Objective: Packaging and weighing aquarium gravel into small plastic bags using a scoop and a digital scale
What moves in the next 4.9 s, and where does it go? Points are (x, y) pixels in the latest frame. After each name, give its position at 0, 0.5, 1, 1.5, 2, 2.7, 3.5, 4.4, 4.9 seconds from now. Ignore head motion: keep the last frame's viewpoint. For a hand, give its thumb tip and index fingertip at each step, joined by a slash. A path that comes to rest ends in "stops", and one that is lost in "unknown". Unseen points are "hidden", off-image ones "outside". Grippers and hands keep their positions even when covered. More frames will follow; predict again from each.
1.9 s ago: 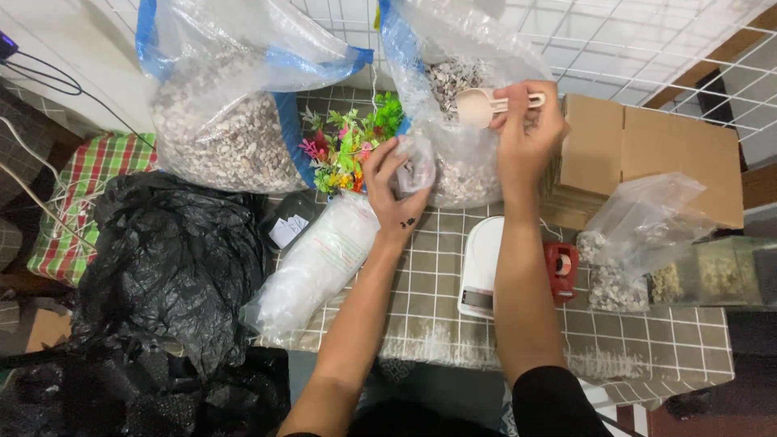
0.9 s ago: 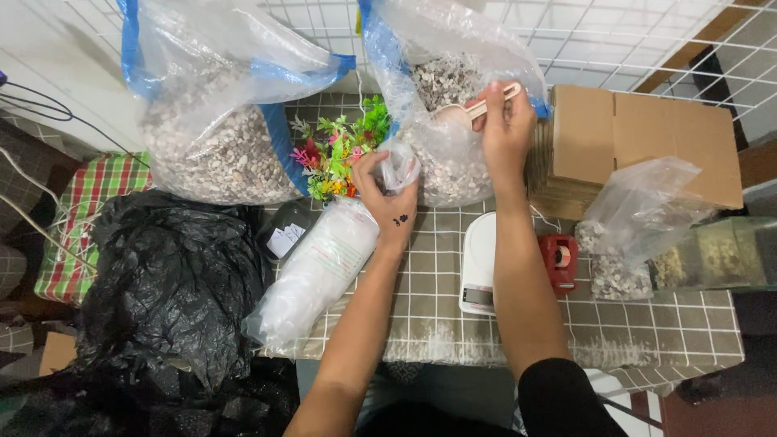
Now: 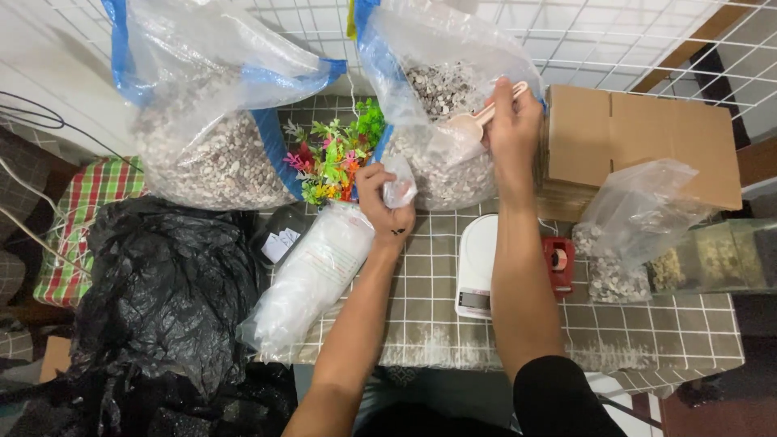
beige plastic scoop: (476, 121) (486, 102) (522, 98) (421, 132) (404, 153) (475, 102) (460, 121) (530, 97) (404, 146)
small clear plastic bag with rolled rim: (397, 183) (399, 178) (386, 170) (382, 168) (381, 171) stops
left hand: (401, 183)/(392, 178) (413, 175)/(390, 168) (406, 169)/(368, 151) (400, 166)/(368, 158) (399, 170)/(367, 160) (391, 169)/(370, 156) (396, 166)/(375, 162) (402, 173)/(369, 161) (398, 168)/(363, 154)
right hand: (504, 79)/(491, 108) (536, 77)/(532, 78) (604, 76)/(598, 79) (465, 92)/(464, 89) (414, 130)/(417, 126) (514, 74)/(512, 73) (491, 80)/(486, 95) (612, 81)/(582, 95) (427, 103)/(429, 112)

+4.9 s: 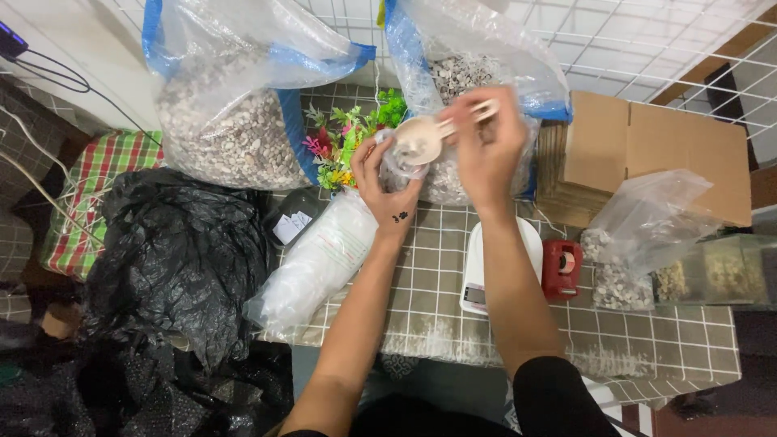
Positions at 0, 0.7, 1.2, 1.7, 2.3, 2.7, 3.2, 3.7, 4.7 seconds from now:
beige plastic scoop: (433, 134) (496, 92) (484, 103) (485, 120) (510, 103) (539, 99) (428, 142) (506, 102) (503, 178)
small clear plastic bag with rolled rim: (401, 161) (401, 159) (401, 154) (401, 156) (404, 161) (403, 160) (399, 162) (392, 159) (461, 221)
left hand: (420, 158)/(388, 140) (417, 159)/(397, 147) (413, 157)/(397, 149) (412, 158)/(392, 147) (413, 160)/(402, 151) (415, 162)/(396, 143) (419, 163)/(386, 141) (401, 158)/(381, 141) (467, 203)/(469, 199)
right hand: (461, 92)/(461, 101) (524, 76)/(521, 76) (515, 81)/(509, 90) (515, 83)/(513, 98) (560, 78)/(551, 88) (616, 83)/(592, 97) (452, 117)/(454, 126) (538, 82)/(531, 88) (497, 254)/(521, 208)

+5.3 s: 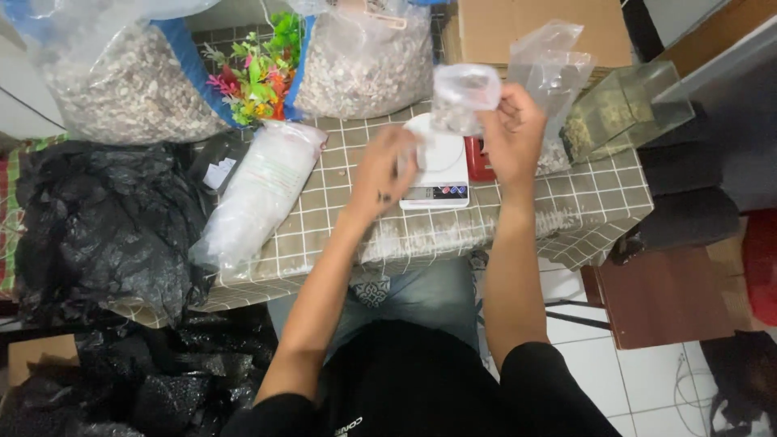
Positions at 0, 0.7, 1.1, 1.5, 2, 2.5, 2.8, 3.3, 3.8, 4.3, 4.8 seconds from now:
small clear plastic bag with rolled rim: (464, 100) (461, 97) (469, 93) (479, 98) (482, 99) (492, 106) (479, 97) (478, 92) (488, 100) (472, 103) (464, 103)
left hand: (412, 153)/(426, 143) (443, 200)/(445, 190) (445, 203)/(445, 191) (445, 202)/(445, 190) (441, 198)/(445, 192) (404, 135)/(416, 129) (427, 193)/(440, 186) (442, 198)/(437, 195) (381, 129)/(395, 128) stops
right hand: (476, 107)/(478, 98) (480, 82)/(486, 90) (486, 78)/(492, 87) (498, 84)/(503, 92) (502, 87)/(502, 96) (516, 98)/(518, 103) (507, 90)/(509, 98) (506, 91)/(507, 96) (516, 102)/(519, 92) (503, 101)/(505, 94) (488, 101)/(490, 89)

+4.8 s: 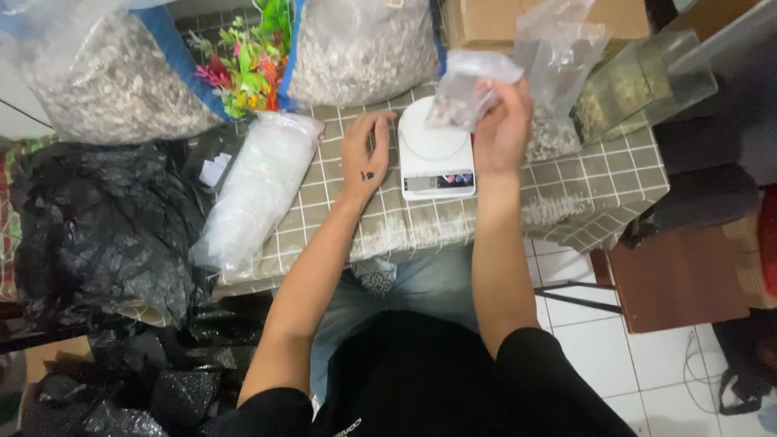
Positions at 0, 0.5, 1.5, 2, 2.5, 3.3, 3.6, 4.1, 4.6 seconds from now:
beige plastic scoop: hidden hidden hidden outside (415, 23) (510, 105) (479, 115) (493, 102) (479, 111)
small clear plastic bag with rolled rim: (469, 90) (442, 132) (442, 132) (442, 132) (442, 132) (455, 135) (451, 130) (449, 118) (442, 118)
left hand: (381, 119)/(396, 119) (375, 117)/(392, 116) (369, 119)/(384, 119) (370, 118)/(385, 117) (388, 125)/(400, 117) (459, 102)/(455, 95) (441, 85)/(447, 97) (436, 102)/(445, 88) (429, 140)/(419, 108)
right hand: (493, 84)/(495, 70) (536, 94)/(535, 87) (525, 64)/(515, 62) outside outside (567, 75)/(559, 75) (515, 84)/(517, 88) (522, 87)/(520, 87) (508, 98)/(502, 97)

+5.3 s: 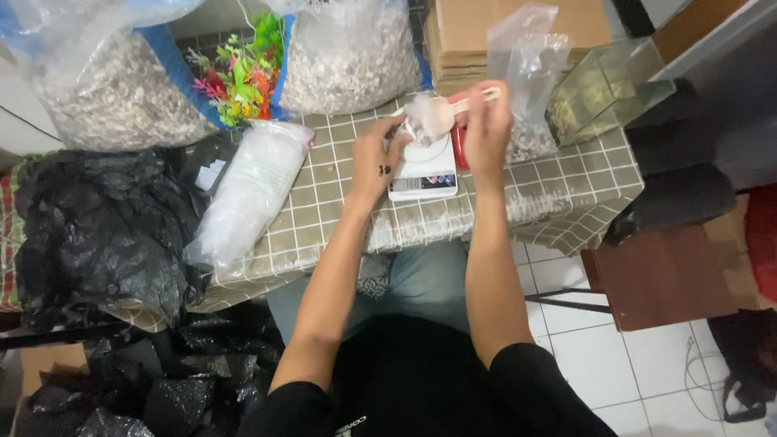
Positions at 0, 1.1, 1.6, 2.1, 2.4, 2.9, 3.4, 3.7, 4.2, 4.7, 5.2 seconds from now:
beige plastic scoop: (449, 112) (455, 113) (465, 116) (500, 104) (465, 10) (414, 18) (466, 104) (445, 106) (464, 112) (478, 126) (459, 116)
left hand: (411, 136)/(404, 116) (402, 135)/(405, 122) (400, 136)/(411, 129) (366, 123)/(374, 111) (360, 130)/(368, 118) (369, 140)/(378, 126) (374, 139)/(384, 126) (388, 135)/(388, 116) (432, 113)/(436, 81) (415, 144)/(422, 98) (412, 144)/(412, 99)
right hand: (476, 94)/(470, 96) (492, 94)/(477, 101) (497, 108)/(491, 106) (549, 102)/(545, 100) (518, 14)/(509, 6) (449, 33)/(442, 34) (519, 85)/(500, 95) (486, 90)/(470, 98) (491, 96)/(477, 106) (513, 107)/(499, 117) (502, 106)/(486, 110)

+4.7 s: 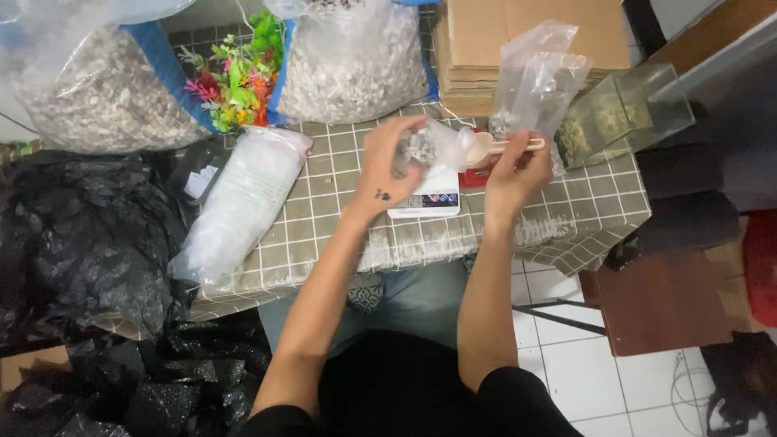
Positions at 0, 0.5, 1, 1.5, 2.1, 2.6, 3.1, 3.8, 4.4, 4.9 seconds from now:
beige plastic scoop: (488, 147) (469, 135) (450, 133) (454, 137) (476, 136) (537, 136) (516, 114) (431, 29) (507, 123) (485, 135)
small clear plastic bag with rolled rim: (435, 146) (432, 137) (421, 134) (422, 137) (436, 132) (427, 137) (427, 137) (427, 137) (427, 137) (436, 129)
left hand: (421, 164)/(432, 116) (417, 159)/(420, 113) (419, 153)/(408, 106) (417, 156)/(412, 115) (410, 151)/(413, 115) (381, 143)/(380, 116) (337, 132)/(332, 115) (345, 135)/(350, 120) (382, 143)/(392, 130) (454, 116)/(442, 100)
right hand: (527, 131)/(511, 139) (516, 129)/(498, 130) (490, 125)/(475, 127) (497, 119)/(479, 125) (513, 135)/(496, 137) (592, 148)/(573, 147) (576, 126)/(565, 115) (465, 43)/(460, 31) (569, 120)/(547, 123) (538, 124)/(516, 129)

